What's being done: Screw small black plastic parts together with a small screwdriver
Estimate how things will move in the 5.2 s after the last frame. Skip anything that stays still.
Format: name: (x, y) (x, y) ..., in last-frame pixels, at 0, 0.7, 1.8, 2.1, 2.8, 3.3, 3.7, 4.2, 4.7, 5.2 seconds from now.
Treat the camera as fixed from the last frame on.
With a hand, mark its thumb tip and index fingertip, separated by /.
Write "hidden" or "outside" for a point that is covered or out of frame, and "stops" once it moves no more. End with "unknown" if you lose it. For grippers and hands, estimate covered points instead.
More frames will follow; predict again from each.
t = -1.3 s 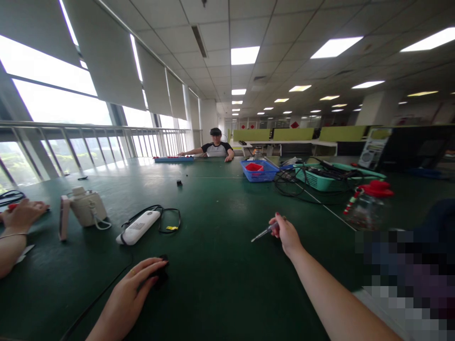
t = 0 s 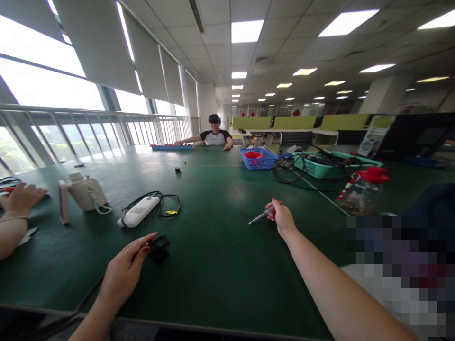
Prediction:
small silver screwdriver: (264, 214) (264, 213) (264, 213) (264, 214) (264, 213) (264, 215) (263, 213) (264, 213) (260, 202) (245, 208)
black plastic housing: (161, 254) (161, 250) (165, 249) (163, 258) (163, 258) (169, 257) (164, 260) (161, 263) (221, 232) (232, 207)
left hand: (148, 246)/(153, 235) (154, 256)/(163, 246) (151, 261)/(177, 250) (157, 250)/(173, 236) (160, 250)/(170, 236) (165, 269)/(175, 253) (163, 270)/(170, 254) (160, 271)/(165, 252) (219, 243)/(223, 232) (234, 212)/(235, 205)
right hand: (271, 197)/(268, 209) (272, 196)/(268, 208) (272, 197)/(268, 209) (272, 197)/(267, 209) (272, 196)/(267, 208) (271, 197)/(267, 209) (271, 197)/(266, 209) (271, 197)/(267, 209) (259, 202)/(255, 202) (247, 213)/(240, 209)

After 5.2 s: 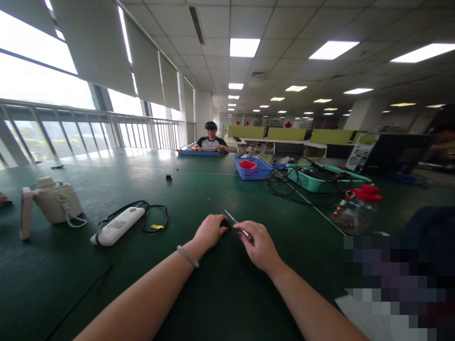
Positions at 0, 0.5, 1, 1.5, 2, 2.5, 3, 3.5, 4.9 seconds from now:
small silver screwdriver: (239, 226) (242, 234) (237, 239) (236, 238) (235, 238) (237, 238) (239, 236) (239, 234) (249, 228)
left hand: (226, 228)/(228, 219) (225, 232)/(226, 218) (226, 232)/(227, 220) (226, 231)/(228, 220) (226, 231)/(228, 220) (226, 235)/(229, 221) (226, 235)/(229, 221) (226, 236)/(230, 219) (228, 241)/(233, 225)
right hand: (241, 232)/(233, 226) (238, 233)/(237, 239) (234, 240)/(232, 244) (233, 239)/(232, 244) (233, 239)/(231, 243) (236, 236)/(234, 242) (237, 234)/(234, 239) (236, 234)/(233, 237) (248, 222)/(247, 229)

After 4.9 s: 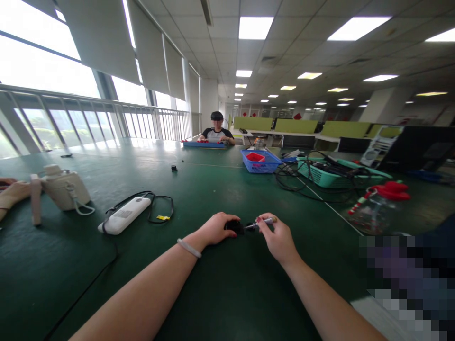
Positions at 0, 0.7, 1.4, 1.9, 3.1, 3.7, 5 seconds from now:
small silver screwdriver: (259, 224) (254, 229) (256, 226) (265, 220) (278, 220) stops
black plastic housing: (234, 227) (233, 227) (233, 226) (231, 224) (242, 272) (158, 284) (160, 287)
small black plastic insert: hidden hidden hidden (251, 228) hidden (148, 270) hidden
left hand: (235, 236)/(240, 219) (235, 236)/(239, 218) (236, 234)/(239, 220) (234, 224)/(240, 212) (252, 286)/(253, 272) (148, 264)/(157, 263) (146, 290)/(168, 275)
right hand: (258, 218)/(257, 224) (252, 227)/(250, 232) (253, 224)/(250, 228) (264, 218)/(260, 223) (280, 212)/(277, 216) stops

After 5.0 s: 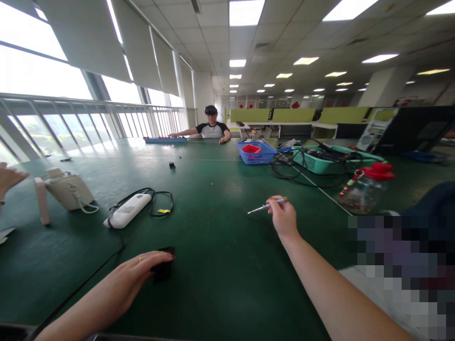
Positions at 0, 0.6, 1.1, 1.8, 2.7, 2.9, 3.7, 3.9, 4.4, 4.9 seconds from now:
black plastic housing: (164, 267) (164, 262) (166, 258) (166, 258) (165, 258) (165, 260) stops
left hand: (152, 271)/(171, 258) (164, 267)/(165, 255) (169, 273)/(168, 258) (170, 271)/(167, 254) (171, 268)/(169, 258) (171, 270)/(169, 259) (170, 271)/(169, 259) (172, 268)/(171, 259) (169, 264)/(171, 258) (163, 268)/(167, 252)

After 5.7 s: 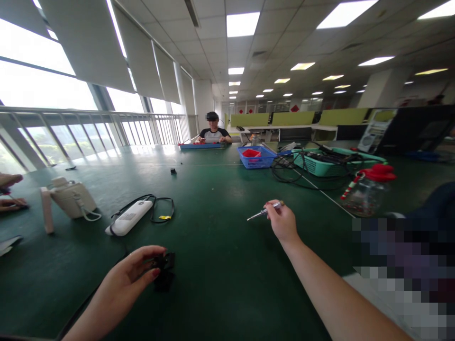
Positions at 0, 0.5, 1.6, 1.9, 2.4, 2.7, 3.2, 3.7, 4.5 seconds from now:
black plastic housing: (165, 275) (165, 272) (166, 266) (164, 274) (163, 279) (166, 278) (170, 276) (169, 276) (163, 276)
left hand: (160, 267)/(162, 250) (157, 277)/(172, 269) (161, 260)/(171, 247) (161, 266)/(168, 249) (152, 287)/(162, 263) unknown

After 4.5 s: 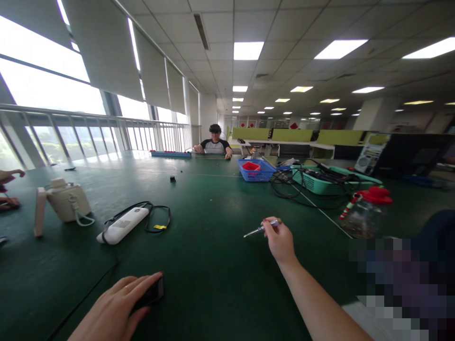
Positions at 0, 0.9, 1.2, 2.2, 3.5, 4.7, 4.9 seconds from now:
small silver screwdriver: (262, 228) (262, 228) (262, 229) (257, 224) (240, 244) (232, 253) (231, 256)
black plastic housing: (152, 293) (154, 295) (153, 293) (224, 250) (224, 230) stops
left hand: (145, 302)/(159, 275) (147, 304)/(162, 275) (147, 303)/(160, 274) (222, 255)/(230, 242) (227, 235)/(229, 225) stops
right hand: (263, 219)/(261, 227) (262, 219)/(263, 228) (263, 218)/(262, 227) (255, 224)/(251, 224) (239, 244)/(238, 247) (227, 257)/(228, 257) (225, 262)/(228, 260)

